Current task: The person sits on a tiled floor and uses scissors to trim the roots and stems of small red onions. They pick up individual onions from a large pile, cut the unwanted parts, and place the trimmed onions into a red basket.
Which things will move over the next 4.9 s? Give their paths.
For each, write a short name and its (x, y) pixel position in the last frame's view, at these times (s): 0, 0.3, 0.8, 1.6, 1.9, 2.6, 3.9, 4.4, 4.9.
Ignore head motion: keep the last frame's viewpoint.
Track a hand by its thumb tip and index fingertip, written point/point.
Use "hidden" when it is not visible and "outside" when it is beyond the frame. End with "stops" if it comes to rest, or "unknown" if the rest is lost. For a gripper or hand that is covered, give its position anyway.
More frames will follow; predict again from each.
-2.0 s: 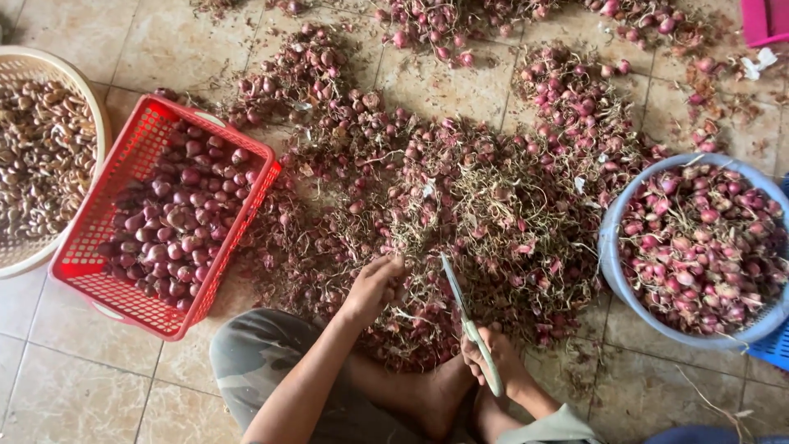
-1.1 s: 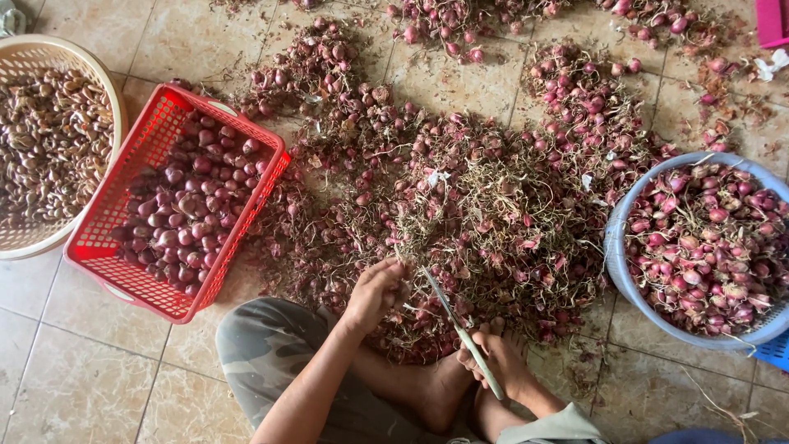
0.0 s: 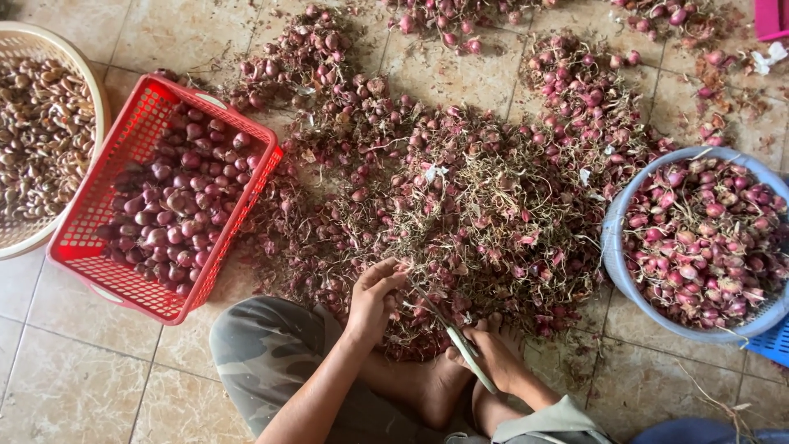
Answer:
scissors with pale green handles: (452, 333) (453, 332) (465, 318) (469, 317) (463, 353) (459, 287) (467, 246) (449, 259) (460, 249)
small red onion: hidden hidden hidden hidden hidden (382, 227) (427, 271) (413, 275) (419, 276)
left hand: (402, 278)/(397, 261) (408, 284)/(400, 264) (404, 292)/(401, 266) (231, 156)/(226, 142) (360, 115)/(371, 103) (375, 228)/(388, 221) (426, 282)/(427, 255) (410, 270)/(416, 290) (422, 292)/(420, 262)
right hand: (447, 354)/(452, 351) (447, 351)/(454, 352) (464, 330)/(460, 344) (466, 333)/(470, 344) (474, 366)/(474, 352) (445, 313)/(452, 311) (436, 279)/(444, 275) (424, 289)/(437, 285) (433, 278)/(439, 278)

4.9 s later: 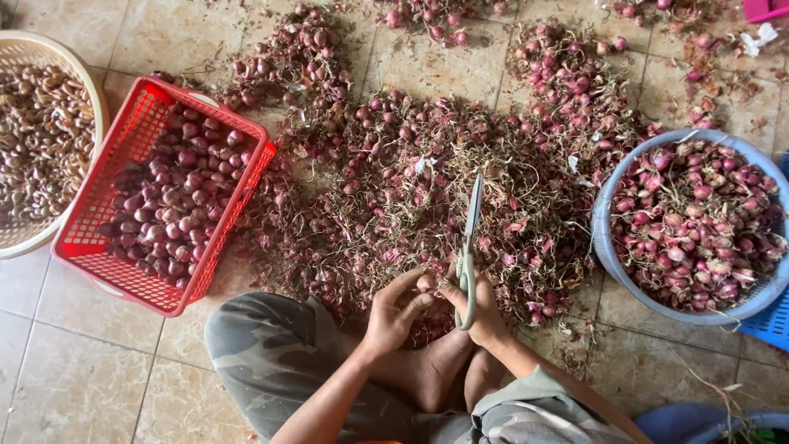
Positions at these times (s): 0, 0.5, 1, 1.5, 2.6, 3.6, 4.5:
scissors with pale green handles: (467, 254) (463, 270) (457, 266) (468, 271) (449, 279) (457, 289) (461, 281)
small red onion: (427, 282) (423, 292) (438, 292) (426, 292) (427, 293) (426, 305) (431, 301)
left hand: (430, 298)/(426, 268) (430, 305)/(423, 281) (428, 309)/(430, 287) (409, 296)/(426, 273) (424, 287)/(425, 298) (432, 313)/(428, 292) (424, 314)/(426, 296)
right hand: (440, 284)/(447, 284) (428, 302)/(451, 294) (444, 304)/(448, 288) (433, 298)/(451, 295) (431, 304)/(446, 299) (436, 306)/(450, 308) (442, 306)/(452, 305)

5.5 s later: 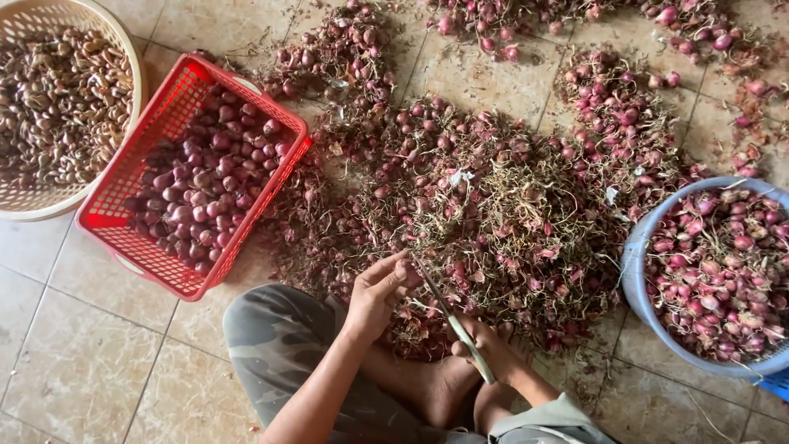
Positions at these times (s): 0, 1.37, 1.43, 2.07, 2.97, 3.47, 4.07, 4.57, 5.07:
scissors with pale green handles: (452, 319) (475, 345) (478, 347) (479, 356) (462, 334) (455, 315) (490, 281) (492, 283) (486, 287)
left hand: (403, 271)/(406, 252) (293, 108)/(287, 113) (290, 106)/(286, 102) (330, 111)/(341, 99) (364, 149)/(364, 144) (394, 253)/(387, 252) (454, 277)/(457, 272) (437, 283)/(448, 273) (444, 281)/(451, 296)
right hand: (464, 338)/(440, 326) (489, 355)/(477, 348) (494, 351)/(506, 363) (485, 365)/(487, 367) (457, 346)/(459, 359) (448, 333)/(447, 335) (460, 310)/(476, 309) (464, 306)/(475, 304) (457, 312)/(469, 306)

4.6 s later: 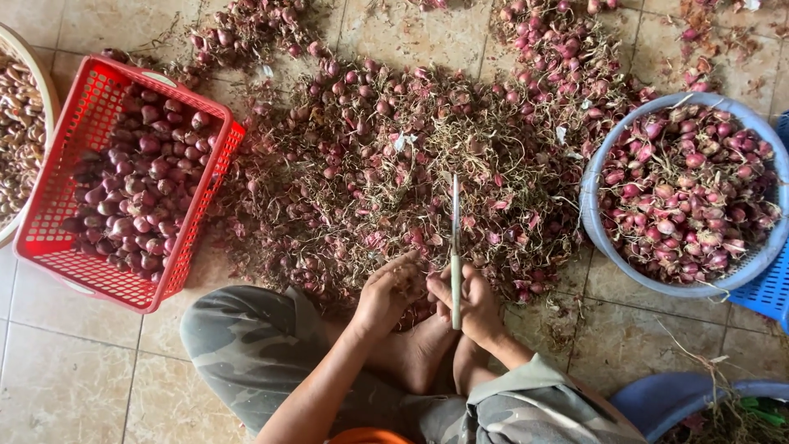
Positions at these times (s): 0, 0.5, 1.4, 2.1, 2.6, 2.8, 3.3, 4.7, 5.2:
scissors with pale green handles: (455, 257) (450, 261) (457, 256) (454, 260) (455, 295) (439, 304) (443, 296) (458, 267) (479, 259)
small red onion: (422, 276) (417, 279) (426, 273) (427, 279) (382, 256) (379, 257) (386, 260) (424, 292) (417, 298)
left hand: (404, 264)/(415, 253) (411, 261)/(420, 275) (423, 272)/(422, 263) (424, 282)/(421, 258) (380, 258)/(375, 224) (381, 260)/(375, 224) (389, 265)/(386, 236) (419, 294)/(419, 277) (412, 294)/(419, 290)
right hand: (431, 284)/(442, 280) (424, 291)/(437, 283) (424, 286)/(434, 278) (421, 287)/(438, 278) (449, 323)/(451, 307) (432, 336)/(437, 308) (438, 314)/(434, 303) (434, 300)/(443, 295) (446, 280)/(457, 280)

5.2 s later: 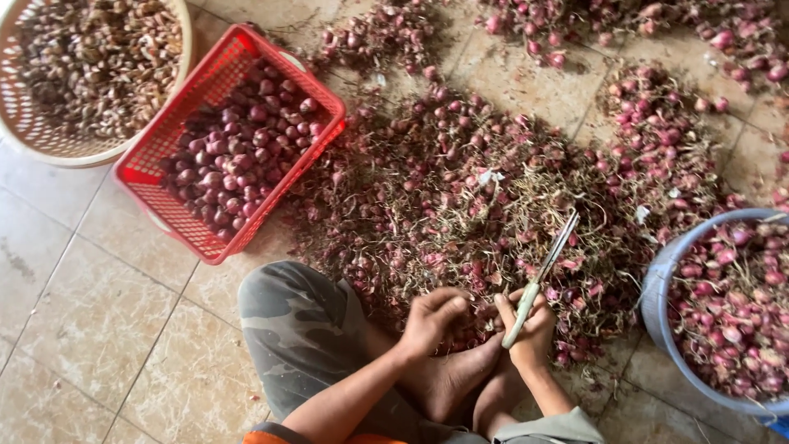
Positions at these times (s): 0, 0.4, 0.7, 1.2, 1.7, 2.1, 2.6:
scissors with pale green handles: (534, 286) (490, 321) (472, 322) (506, 304) (511, 311) (517, 307) (505, 324)
small red onion: (466, 305) (428, 258) (434, 262) (475, 321) (457, 313) hidden hidden
left hand: (462, 300)/(468, 298) (423, 260)/(427, 252) (430, 264)/(431, 255) (466, 317)/(466, 318) (456, 309)/(447, 326) (478, 334)/(485, 319) (428, 135)/(431, 137)
right hand: (496, 297)/(505, 300) (485, 337)/(478, 338) (476, 342)/(463, 334) (474, 336)/(484, 329) (474, 345)/(486, 335) (484, 336)/(493, 333) (475, 347)/(484, 346)

